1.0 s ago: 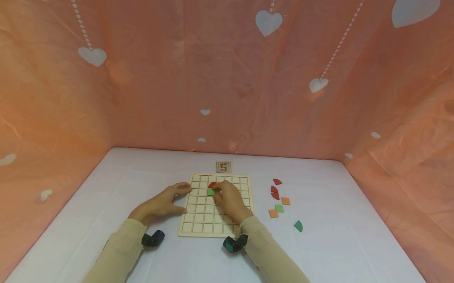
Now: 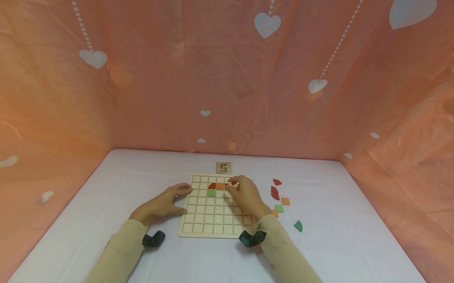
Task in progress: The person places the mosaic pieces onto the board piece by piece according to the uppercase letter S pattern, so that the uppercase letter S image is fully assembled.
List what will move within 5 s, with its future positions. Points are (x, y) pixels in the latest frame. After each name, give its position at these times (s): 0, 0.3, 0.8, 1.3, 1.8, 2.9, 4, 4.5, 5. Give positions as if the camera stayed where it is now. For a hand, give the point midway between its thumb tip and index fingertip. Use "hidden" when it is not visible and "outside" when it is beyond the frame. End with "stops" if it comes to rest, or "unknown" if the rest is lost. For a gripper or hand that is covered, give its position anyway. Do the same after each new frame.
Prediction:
red quarter-circle tile: (277, 182) (277, 182) (277, 182) (277, 182) (275, 182) (261, 178) (234, 184) (215, 191) (209, 200)
right hand: (224, 184) (241, 178) (268, 175) (274, 181) (273, 182) (258, 176) (230, 182) (211, 190) (205, 197)

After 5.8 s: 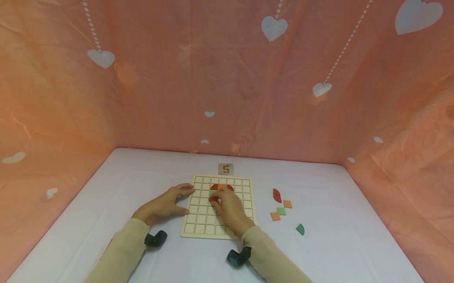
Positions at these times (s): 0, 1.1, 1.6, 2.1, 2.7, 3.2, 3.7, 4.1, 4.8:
orange square tile: (288, 204) (288, 204) (288, 204) (288, 204) (288, 204) (288, 204) (288, 204) (288, 203) (280, 196)
right hand: (207, 201) (210, 201) (214, 200) (220, 195) (244, 190) (271, 189) (286, 205) (286, 205) (278, 198)

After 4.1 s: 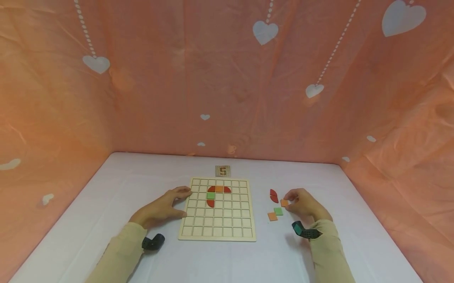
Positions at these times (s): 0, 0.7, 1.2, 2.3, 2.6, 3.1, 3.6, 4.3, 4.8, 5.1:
orange square tile: (284, 203) (276, 196) (267, 191) (236, 193) (226, 199) (220, 204) stops
right hand: (283, 205) (275, 198) (265, 194) (233, 195) (224, 200) (217, 204) (217, 204) (214, 205) (219, 203) (223, 201)

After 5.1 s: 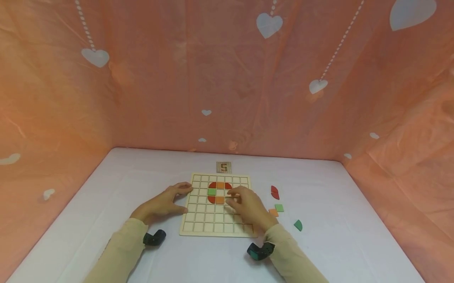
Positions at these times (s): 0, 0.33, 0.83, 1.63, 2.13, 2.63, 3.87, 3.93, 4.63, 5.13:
dark green quarter-circle tile: (299, 226) (299, 226) (299, 226) (299, 226) (299, 226) (299, 226) (295, 225) (295, 225) (283, 207) (265, 201)
right hand: (224, 198) (232, 196) (249, 190) (269, 184) (276, 186) (282, 194) (291, 226) (290, 226) (279, 208) (262, 201)

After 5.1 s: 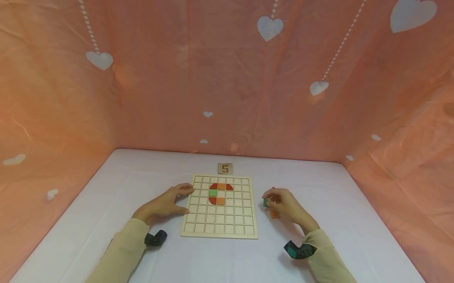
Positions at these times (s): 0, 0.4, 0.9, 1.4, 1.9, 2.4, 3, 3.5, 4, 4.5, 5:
dark green quarter-circle tile: (266, 202) (255, 200) (243, 197) (234, 197) (229, 202) stops
right hand: (263, 202) (252, 199) (241, 196) (231, 195) (226, 199) (225, 201) (225, 202) (222, 202) (228, 199) (249, 199) (271, 201)

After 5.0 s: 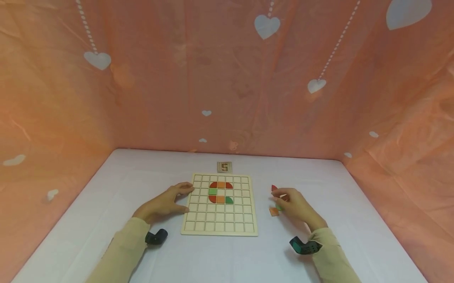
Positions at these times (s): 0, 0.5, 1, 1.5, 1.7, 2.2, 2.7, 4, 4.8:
light green square tile: (279, 208) (282, 205) (282, 204) (272, 196) (264, 194) (253, 192) (237, 201) (230, 207) (229, 208)
right hand: (270, 199) (281, 206) (281, 207) (271, 199) (264, 196) (251, 194) (236, 202) (227, 208) (226, 208)

